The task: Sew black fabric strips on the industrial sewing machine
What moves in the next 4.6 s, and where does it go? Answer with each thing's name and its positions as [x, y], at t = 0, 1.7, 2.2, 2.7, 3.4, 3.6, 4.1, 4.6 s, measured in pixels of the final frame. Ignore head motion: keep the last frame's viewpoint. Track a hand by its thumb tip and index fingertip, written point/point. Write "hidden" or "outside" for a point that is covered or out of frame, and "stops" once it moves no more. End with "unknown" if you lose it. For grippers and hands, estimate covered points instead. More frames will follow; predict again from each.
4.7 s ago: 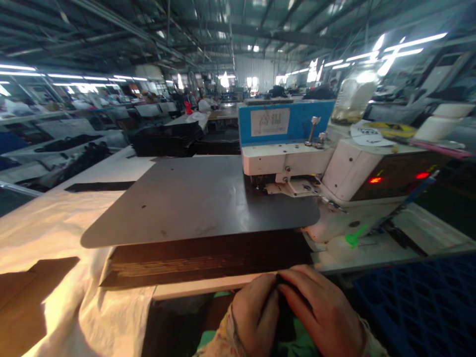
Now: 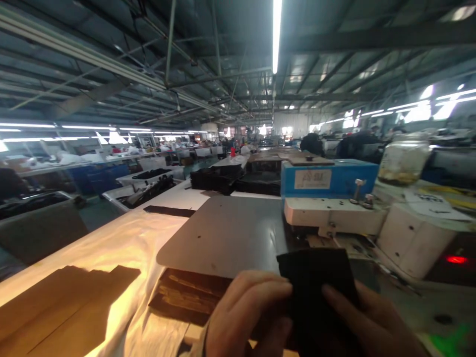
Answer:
black fabric strip: hidden [306, 296] [318, 296] [318, 298] [318, 297] [318, 296] [315, 293] [314, 290]

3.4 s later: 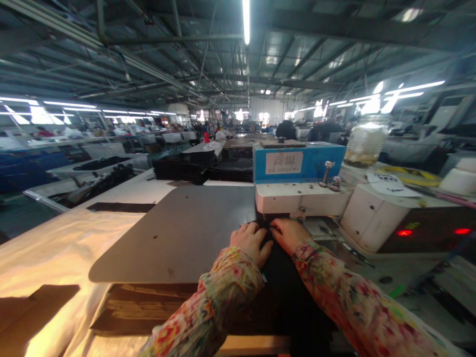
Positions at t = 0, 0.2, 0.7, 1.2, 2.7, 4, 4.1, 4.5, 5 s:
black fabric strip: [287, 286] [287, 284] [285, 282] [283, 279] [279, 268] [277, 261] [277, 261] [274, 255] [272, 248]

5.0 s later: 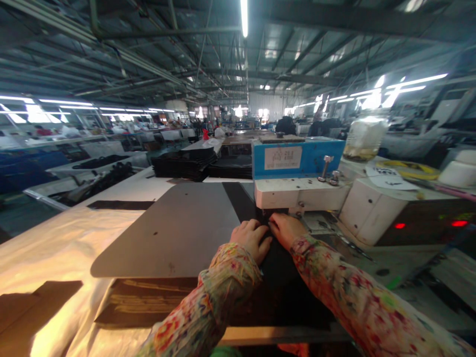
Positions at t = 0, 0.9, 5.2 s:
black fabric strip: [271, 243] [246, 206] [195, 308]
right hand: [271, 223]/[270, 224] [271, 222]/[270, 224] [339, 318]/[331, 314]

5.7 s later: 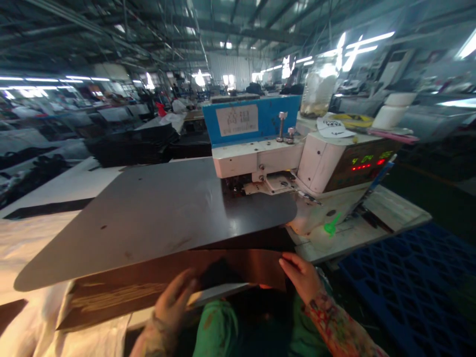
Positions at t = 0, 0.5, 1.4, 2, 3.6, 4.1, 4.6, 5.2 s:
black fabric strip: hidden hidden hidden hidden hidden hidden [198, 264] [244, 239]
right hand: [281, 261]/[279, 258] [268, 271]/[258, 264] [262, 258]/[255, 259] [273, 273]/[270, 265] unknown

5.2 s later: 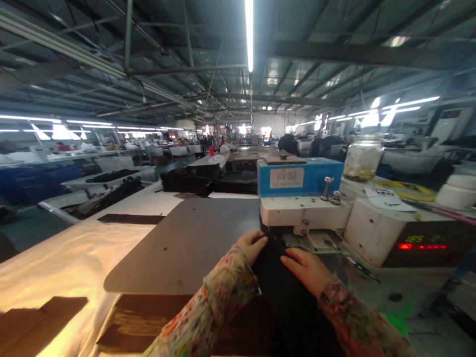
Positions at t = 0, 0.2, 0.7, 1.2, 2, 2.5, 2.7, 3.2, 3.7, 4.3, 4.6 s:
black fabric strip: [286, 297] [281, 301] [275, 305] [278, 305] [293, 302] [293, 303] [293, 303] [292, 300] [292, 299] [290, 294] [290, 292]
left hand: [268, 239]/[269, 242] [268, 240]/[269, 244] [266, 242]/[267, 244] [268, 244]/[270, 247] [275, 252]/[273, 246] stops
right hand: [282, 257]/[281, 262] [278, 254]/[274, 244] [279, 258]/[269, 242] [281, 261]/[269, 246] [279, 243]/[272, 238] stops

